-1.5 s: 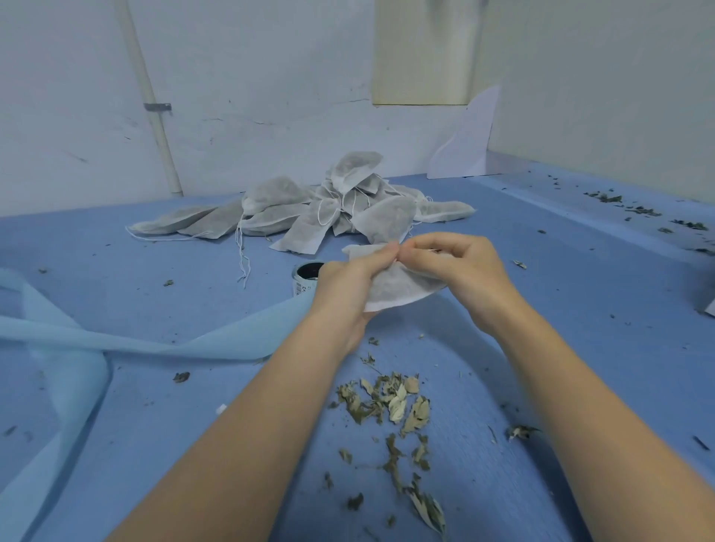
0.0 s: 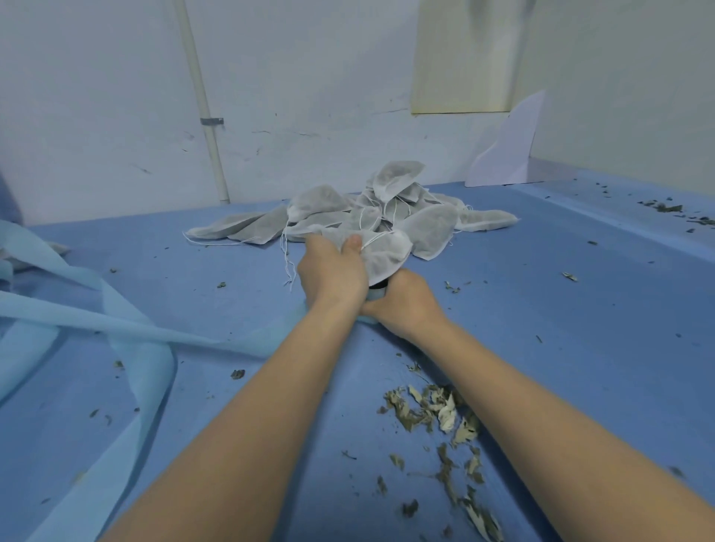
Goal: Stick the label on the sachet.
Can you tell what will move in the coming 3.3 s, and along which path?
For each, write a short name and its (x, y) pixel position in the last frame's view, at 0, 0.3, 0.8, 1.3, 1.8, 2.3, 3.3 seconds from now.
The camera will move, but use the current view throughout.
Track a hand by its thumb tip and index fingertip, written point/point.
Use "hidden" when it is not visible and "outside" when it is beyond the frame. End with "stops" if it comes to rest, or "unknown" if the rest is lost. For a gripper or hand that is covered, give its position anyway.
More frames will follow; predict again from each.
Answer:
white drawstring sachet: (374, 253) (369, 257) (371, 258) (370, 259) (379, 253) (412, 261) (418, 263)
small white label: hidden hidden (379, 302) (380, 300) (411, 274) (423, 261) (432, 260)
left hand: (347, 231)/(329, 238) (341, 235)/(322, 244) (343, 239)/(324, 250) (340, 239)/(323, 250) (357, 229)/(345, 235) (412, 237)/(401, 237) (442, 258)/(436, 244)
right hand: (340, 302)/(362, 282) (368, 315)/(371, 275) (372, 308)/(386, 283) (367, 314)/(385, 308) (393, 287)/(411, 276) (415, 258)/(434, 252) (429, 228)/(444, 207)

